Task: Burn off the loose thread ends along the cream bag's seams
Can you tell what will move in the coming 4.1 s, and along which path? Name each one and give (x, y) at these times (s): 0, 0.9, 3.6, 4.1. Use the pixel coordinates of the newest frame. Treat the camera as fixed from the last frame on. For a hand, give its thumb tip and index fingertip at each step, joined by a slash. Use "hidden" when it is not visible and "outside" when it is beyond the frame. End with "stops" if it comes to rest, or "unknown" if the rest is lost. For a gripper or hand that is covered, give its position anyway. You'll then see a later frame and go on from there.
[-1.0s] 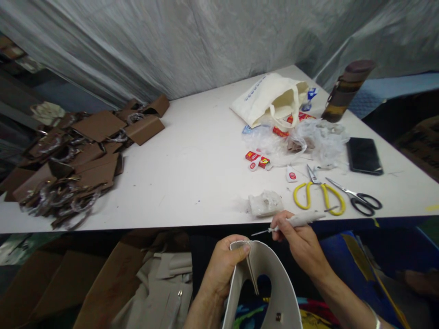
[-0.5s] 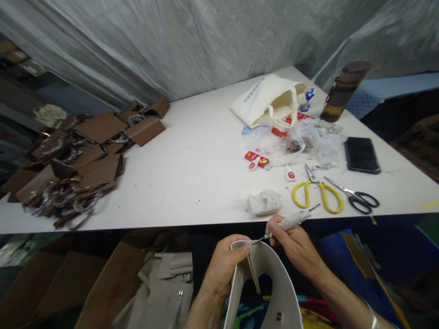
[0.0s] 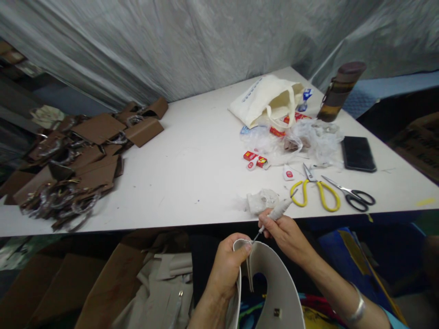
white pen-shaped thread burner: (277, 212) (313, 270) hidden hidden
cream leather handbag: (269, 288) (282, 319) hidden hidden
left hand: (253, 244)/(249, 244) (259, 259)/(255, 259) (242, 256)/(250, 248) (269, 264)/(276, 260)
right hand: (261, 216)/(261, 231) (282, 252)/(267, 239) unknown

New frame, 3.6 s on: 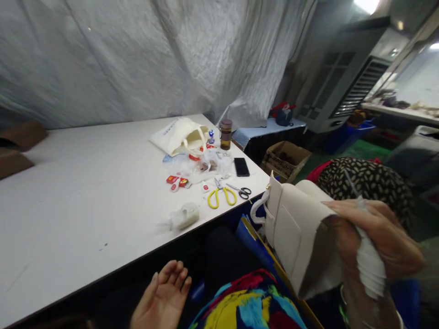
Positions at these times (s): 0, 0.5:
white pen-shaped thread burner: (369, 256) (348, 268)
cream leather handbag: (300, 236) (309, 258)
left hand: (164, 275)/(171, 261) (195, 272)/(199, 262)
right hand: (331, 210)/(331, 214) (325, 228)/(321, 227)

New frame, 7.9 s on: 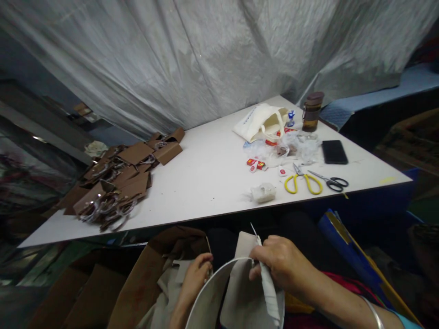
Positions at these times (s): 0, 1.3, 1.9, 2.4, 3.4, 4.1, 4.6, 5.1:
white pen-shaped thread burner: (268, 285) (294, 263) (317, 220) (283, 194) (290, 192) (281, 196) (295, 193) (276, 195)
cream leather handbag: (237, 291) (273, 286) (274, 251) (272, 233) (270, 234) (274, 237) (266, 229) (258, 229)
left hand: (211, 257)/(209, 256) (279, 256)/(284, 246) (269, 234)/(270, 238) (264, 221)/(265, 224) (269, 220)/(271, 221) (273, 223)/(275, 225) (262, 215)/(263, 218) (253, 212)/(252, 219)
right hand: (249, 270)/(257, 268) (274, 243)/(276, 254) (293, 207)/(287, 205) (267, 190)/(265, 193) (275, 195)/(276, 209) (269, 199)/(278, 210) (276, 191)/(272, 196) (261, 191)/(261, 193)

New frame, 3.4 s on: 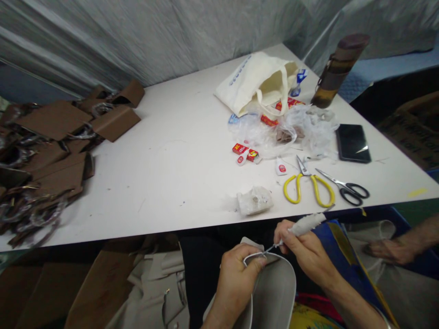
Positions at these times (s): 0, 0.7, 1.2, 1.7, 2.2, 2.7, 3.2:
white pen-shaped thread burner: (304, 226) (291, 235) (318, 235) (281, 227) (301, 225) (287, 232) (281, 229)
cream leather handbag: (266, 291) (273, 301) (262, 286) (248, 284) (250, 288) (252, 293) (256, 299)
left hand: (264, 260)/(268, 261) (271, 269)/(274, 274) (255, 256)/(256, 259) (241, 252)/(239, 255) (244, 254)/(241, 257) (246, 256)/(245, 259) (251, 259)/(248, 263)
right hand: (280, 229)/(277, 248) (271, 241)/(284, 261) (283, 225)/(274, 227) (256, 216)/(255, 216) (266, 221)/(261, 228) (262, 235)/(261, 249) (257, 235)/(259, 250)

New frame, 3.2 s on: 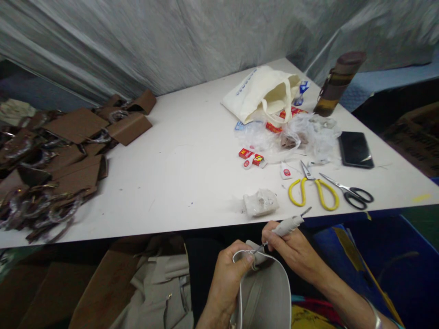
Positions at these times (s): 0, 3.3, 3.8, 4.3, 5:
white pen-shaped thread burner: (287, 227) (350, 328) outside outside outside
cream leather handbag: (264, 292) outside outside outside outside
right hand: (264, 231)/(266, 246) (322, 305)/(332, 322) outside outside outside

